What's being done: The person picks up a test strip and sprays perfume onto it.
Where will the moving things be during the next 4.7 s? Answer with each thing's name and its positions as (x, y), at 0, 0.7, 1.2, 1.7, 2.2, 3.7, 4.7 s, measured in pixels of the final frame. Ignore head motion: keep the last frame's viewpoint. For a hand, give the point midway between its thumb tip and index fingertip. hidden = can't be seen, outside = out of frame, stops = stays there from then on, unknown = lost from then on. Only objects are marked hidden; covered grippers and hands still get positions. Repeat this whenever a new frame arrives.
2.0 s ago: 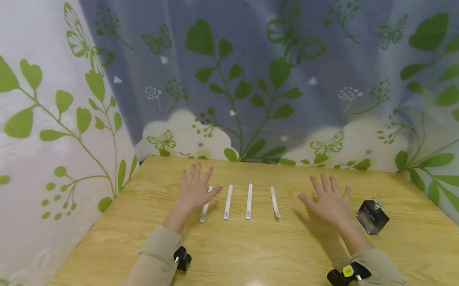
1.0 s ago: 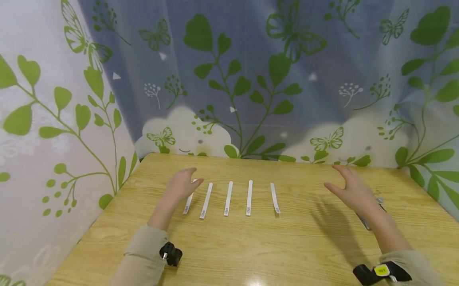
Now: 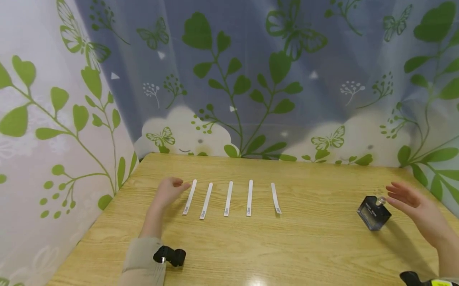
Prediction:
dark glass perfume bottle: (374, 213) (375, 214) (367, 216) (366, 217) (364, 217) (368, 215) (375, 204)
left hand: (188, 181) (190, 189) (188, 191) (192, 193) (192, 194) (189, 194) (188, 188)
right hand: (380, 186) (366, 202) (362, 200) (363, 202) (362, 203) (368, 201) (369, 186)

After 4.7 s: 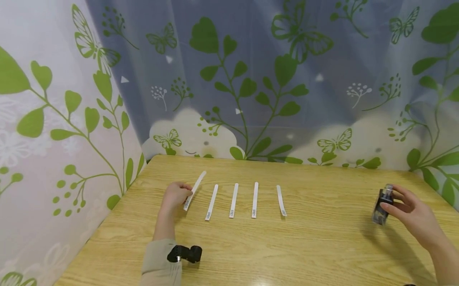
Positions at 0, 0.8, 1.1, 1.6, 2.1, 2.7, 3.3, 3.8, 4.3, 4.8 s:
dark glass perfume bottle: (383, 206) (381, 204) (376, 203) (371, 203) (364, 204) (349, 206) (339, 208) (330, 214) (325, 216) (325, 216)
white paper test strip: (194, 191) (202, 189) (208, 188) (218, 187) (230, 190) (245, 197) (265, 201) (275, 204) (282, 206) (287, 208)
left hand: (194, 189) (203, 186) (207, 185) (217, 186) (229, 188) (244, 194) (262, 199) (272, 201) (278, 204) (283, 205)
right hand: (377, 189) (374, 185) (369, 186) (362, 186) (356, 188) (340, 191) (329, 194) (320, 199) (315, 201) (313, 201)

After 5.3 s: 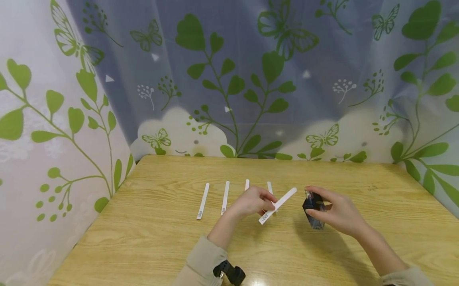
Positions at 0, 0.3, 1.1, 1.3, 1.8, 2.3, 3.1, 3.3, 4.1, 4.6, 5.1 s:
white paper test strip: (278, 205) (278, 205) (278, 206) (279, 206) (278, 205) (277, 205) (277, 205) (277, 205) (275, 205) (272, 202) (255, 193)
left hand: (274, 203) (274, 202) (275, 203) (275, 203) (274, 203) (274, 203) (273, 203) (274, 202) (272, 202) (269, 200) (252, 192)

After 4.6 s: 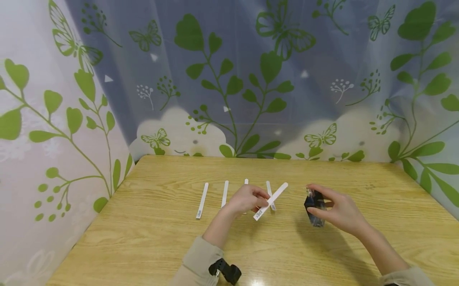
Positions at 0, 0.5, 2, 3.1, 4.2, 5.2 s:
white paper test strip: (271, 201) (252, 193) (180, 178) (170, 189) (170, 196) (169, 194)
left hand: (267, 199) (251, 191) (186, 178) (175, 188) (174, 186) (204, 186)

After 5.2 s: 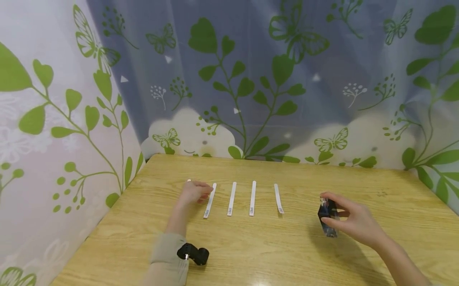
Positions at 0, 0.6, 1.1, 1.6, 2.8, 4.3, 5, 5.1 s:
white paper test strip: (210, 200) (210, 200) (211, 200) (214, 199) (211, 197) (255, 199) (277, 207) (279, 207)
left hand: (212, 186) (212, 194) (213, 198) (212, 197) (213, 188) (255, 197) (275, 204) (277, 205)

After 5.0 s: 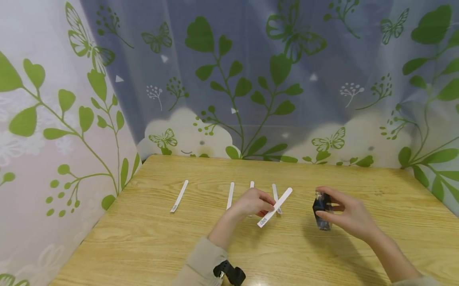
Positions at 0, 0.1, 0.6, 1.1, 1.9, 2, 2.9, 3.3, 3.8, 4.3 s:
white paper test strip: (275, 207) (277, 208) (282, 209) (284, 210) (283, 210) stops

